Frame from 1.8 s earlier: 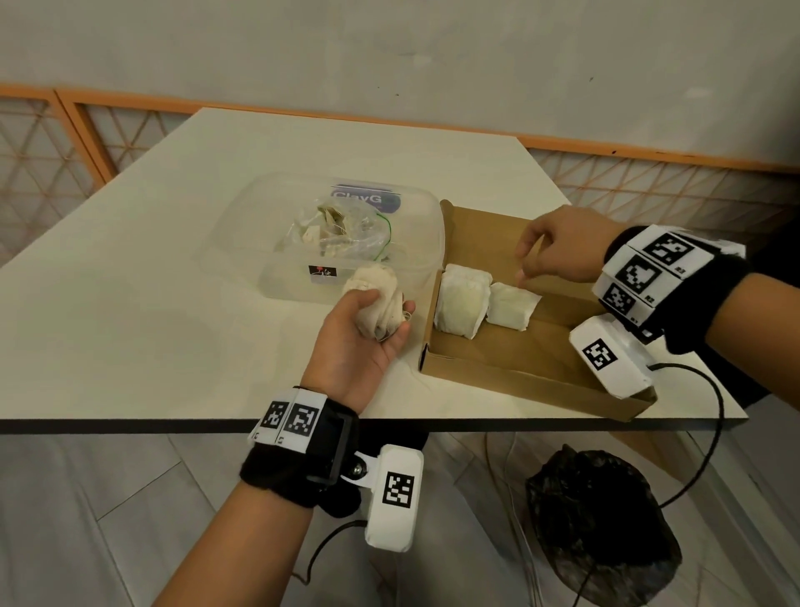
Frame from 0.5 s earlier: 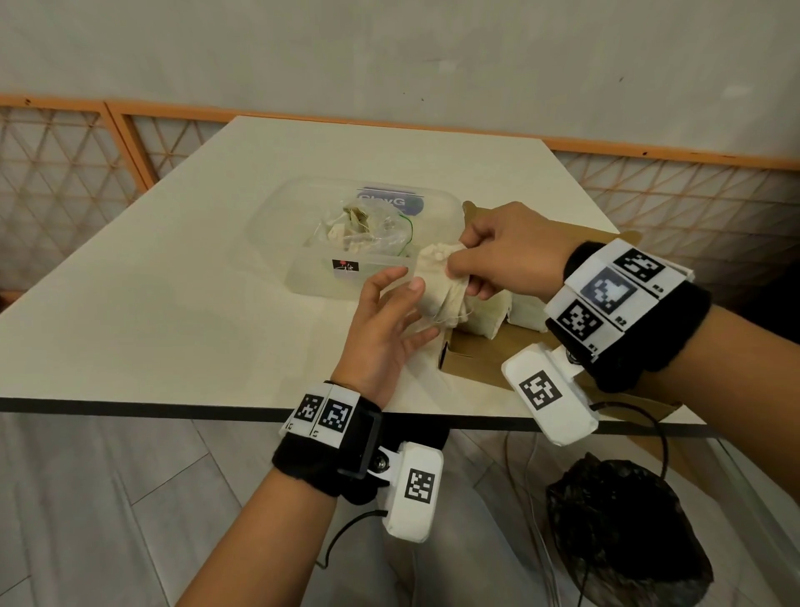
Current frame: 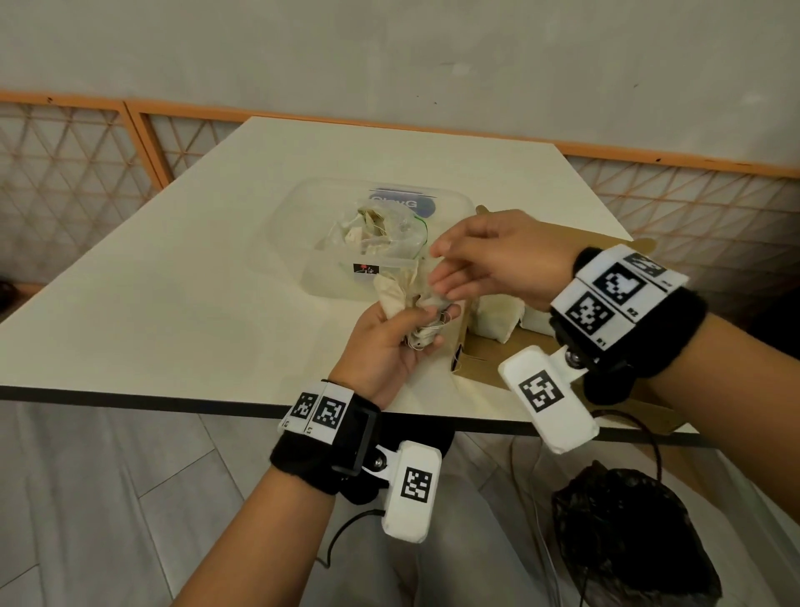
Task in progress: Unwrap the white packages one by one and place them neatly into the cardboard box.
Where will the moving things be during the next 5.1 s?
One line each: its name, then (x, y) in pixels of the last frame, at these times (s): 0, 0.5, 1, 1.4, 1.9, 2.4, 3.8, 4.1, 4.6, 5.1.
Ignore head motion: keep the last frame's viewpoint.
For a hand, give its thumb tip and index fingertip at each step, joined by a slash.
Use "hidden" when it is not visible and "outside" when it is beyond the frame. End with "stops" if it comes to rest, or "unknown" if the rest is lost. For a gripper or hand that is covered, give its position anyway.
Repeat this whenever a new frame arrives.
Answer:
bunch of white tea bags: (410, 304) (417, 310) (402, 302) (401, 308) (399, 304) (387, 301) (388, 305) (388, 303) (392, 304) (395, 312)
white tea bag: hidden hidden (444, 320) (451, 290) (453, 295) (451, 303) (444, 311) (443, 311) (444, 317) (499, 294)
left hand: (436, 310)/(447, 290) (442, 298)/(453, 295) (441, 307)/(444, 296) (432, 292)/(436, 287) (438, 294)/(440, 286) (429, 301)/(432, 291) (417, 287)/(422, 284) (418, 289)/(423, 286) (432, 300)/(435, 288) (422, 298)/(434, 286)
right hand: (439, 248)/(430, 257) (453, 271)/(457, 269) (438, 293)/(434, 286) (451, 271)/(450, 262) (444, 278)/(445, 275) (462, 285)/(451, 280) (443, 280)/(439, 272) (434, 280)/(443, 280) (425, 284)/(427, 260) (494, 266)/(496, 262)

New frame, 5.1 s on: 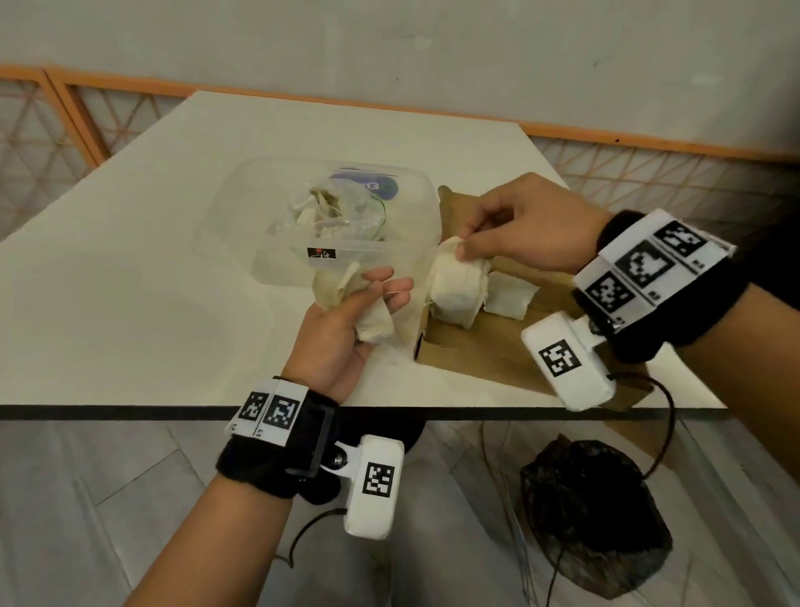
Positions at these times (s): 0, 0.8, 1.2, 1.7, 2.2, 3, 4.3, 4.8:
bunch of white tea bags: (351, 300) (345, 299) (488, 224) (484, 239) (410, 245) (403, 296) stops
white tea bag: (458, 278) (559, 306) (558, 278) (609, 237) (583, 325) (582, 315) (580, 310) (547, 303)
flat white tea bag: (509, 295) (509, 295) (513, 297) (525, 305) (516, 305) (513, 292) stops
left hand: (379, 285)/(392, 271) (373, 283)/(387, 271) (527, 230)/(533, 192) (502, 258)/(517, 237) (453, 264)/(434, 260) (443, 303)/(443, 294) (440, 303)/(436, 290) (441, 303)/(439, 288)
right hand: (453, 249)/(454, 245) (556, 287)/(561, 281) (559, 257)/(560, 254) (600, 219)/(598, 218) (576, 310)/(576, 306) (519, 283)/(528, 280) (582, 300)/(587, 287) (543, 288)/(547, 273)

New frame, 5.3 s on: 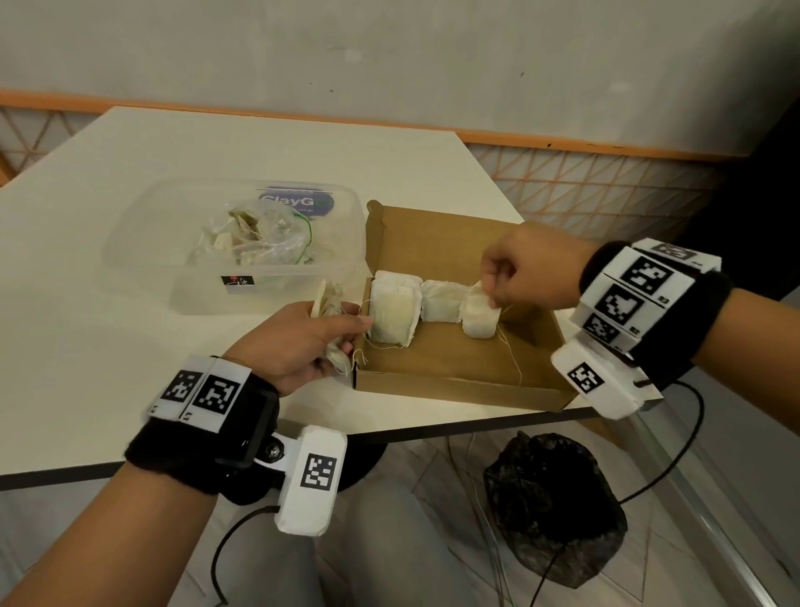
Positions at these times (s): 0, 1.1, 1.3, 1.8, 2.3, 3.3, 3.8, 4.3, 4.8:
bunch of white tea bags: (332, 325) (309, 295) (326, 286) (371, 269) (383, 268) (341, 277) (368, 297) (401, 289) (405, 279)
white tea bag: (480, 313) hidden hidden (482, 292) stops
white tea bag: hidden (360, 284) (380, 285) (408, 303) (432, 298) (483, 316) (479, 322) hidden hidden
left hand: (370, 319)/(367, 309) (311, 259)/(338, 272) (364, 269)/(360, 284) (408, 297)/(395, 239) (416, 298)/(403, 253) (365, 246)/(376, 256) (379, 263)/(400, 264) (404, 255)/(432, 270) (395, 223)/(459, 275)
right hand: (487, 297)/(485, 291) (385, 292)/(384, 284) (398, 295)/(397, 287) (395, 291)/(399, 264) (430, 288)/(430, 281) (495, 275)/(490, 269) (491, 321)/(474, 314) (403, 303)/(397, 280) (385, 297)/(392, 313)

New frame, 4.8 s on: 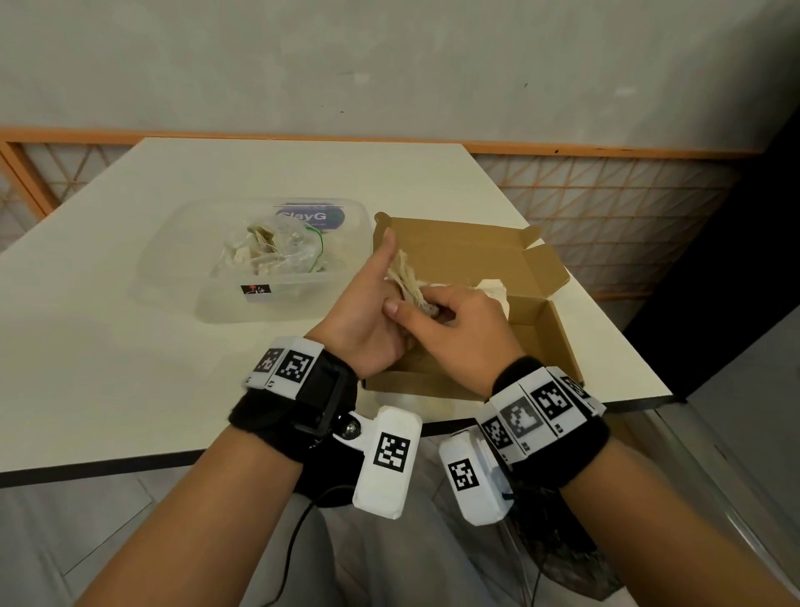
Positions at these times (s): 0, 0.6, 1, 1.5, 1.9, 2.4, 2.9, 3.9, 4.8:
white tea bag: hidden (428, 284) (425, 289) (432, 289) (447, 274) (429, 285) (432, 290) (501, 330) (496, 336)
white tea bag: hidden (398, 285) (396, 291) (392, 293) (378, 287) (388, 275) (392, 278) (389, 284) (391, 277)
left hand: (397, 230)/(461, 278) (406, 281)/(437, 284) (408, 305)/(428, 297) (401, 290)/(426, 294) (381, 288)/(398, 276) (411, 275)/(415, 278) (416, 275)/(419, 280) (414, 285)/(416, 292) (399, 289)/(417, 280)
right hand: (389, 299)/(398, 316) (413, 300)/(406, 292) (424, 298)/(425, 289) (437, 291)/(437, 286) (450, 282)/(450, 281) (440, 288)/(441, 281) (442, 285)/(442, 276) (497, 314)/(494, 309) (504, 292)/(499, 283)

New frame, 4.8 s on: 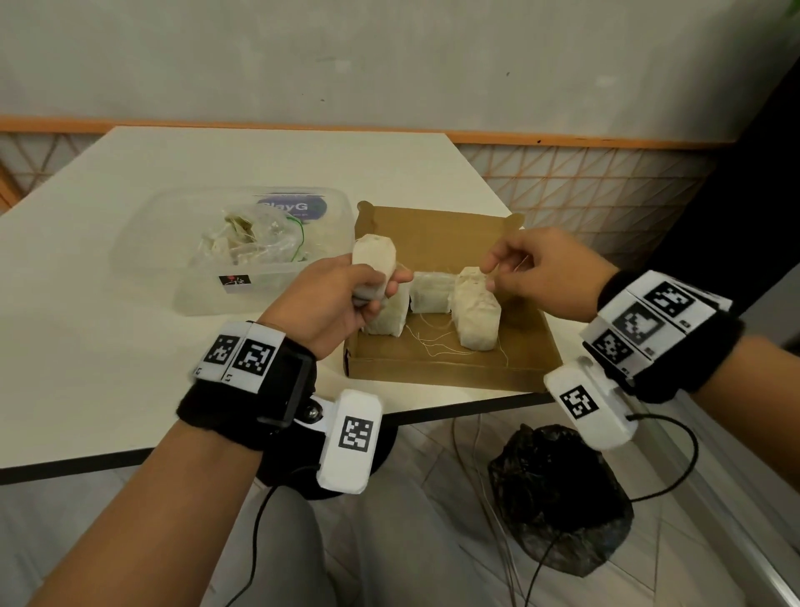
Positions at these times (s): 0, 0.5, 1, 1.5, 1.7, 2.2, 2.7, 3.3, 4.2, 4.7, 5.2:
white tea bag: (372, 265) (416, 264) (422, 273) (404, 252) (409, 263) (417, 261) (482, 265) (477, 331) (465, 333) hidden hidden
clear plastic bag of tea bags: (252, 237) (252, 237) (252, 237) (252, 237) (252, 237) (252, 237) (252, 237) (252, 237) (252, 237) (252, 237) (251, 257)
clear plastic container: (248, 249) (248, 249) (248, 249) (248, 249) (248, 249) (248, 249) (248, 249) (248, 249) (248, 249) (246, 243) (233, 269)
left hand: (381, 277)/(399, 268) (420, 287)/(408, 237) (404, 282)/(410, 269) (374, 265)/(370, 244) (385, 262)/(385, 241) (402, 254)/(404, 254) (363, 284)/(355, 249) (358, 313)/(356, 270) (350, 292)/(346, 264) (160, 209)/(158, 192) (197, 227)/(195, 220)
right hand: (485, 279)/(481, 270) (434, 269)/(436, 264) (427, 247)/(430, 242) (431, 235)/(425, 232) (415, 251)/(413, 244) (420, 234)/(422, 240) (483, 260)/(480, 255) (475, 314)/(468, 301) (462, 320)/(452, 327) (259, 268)/(251, 248) (293, 274)/(260, 282)

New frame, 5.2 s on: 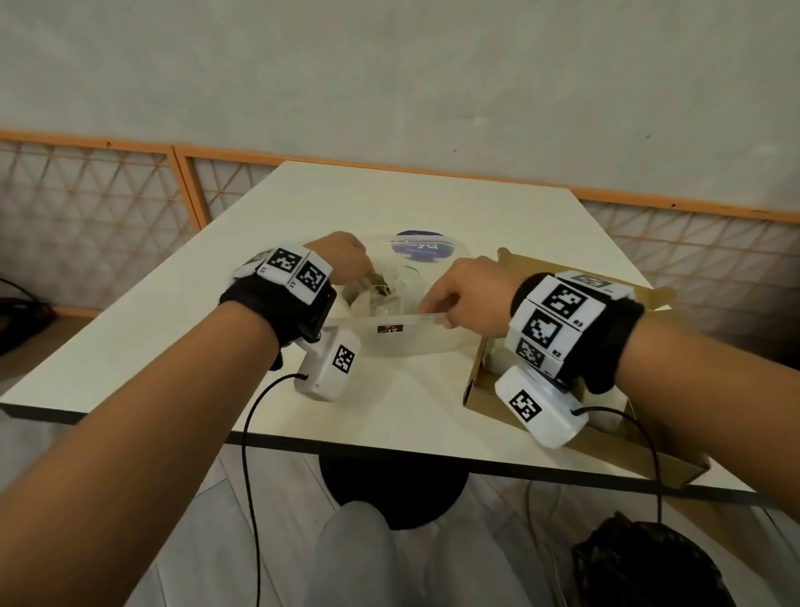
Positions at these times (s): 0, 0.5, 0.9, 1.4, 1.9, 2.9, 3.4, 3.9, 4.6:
clear plastic bag of tea bags: (392, 287) (386, 297) (395, 271) (385, 274) (378, 278) (382, 280) (388, 279) stops
left hand: (366, 257)/(360, 250) (391, 279)/(362, 297) (383, 262)/(380, 272) (374, 255)/(395, 266) (369, 268)/(388, 283) (370, 248)/(384, 261) (365, 285)/(375, 281) (375, 275)/(379, 279) (374, 288)/(391, 264)
right hand: (448, 312)/(415, 313) (397, 303)/(400, 295) (397, 286)/(415, 247) (399, 278)/(396, 259) (350, 296)/(372, 251) (369, 265)/(380, 248) (397, 266)/(389, 246) (398, 267)/(390, 253) (411, 263)/(418, 272)

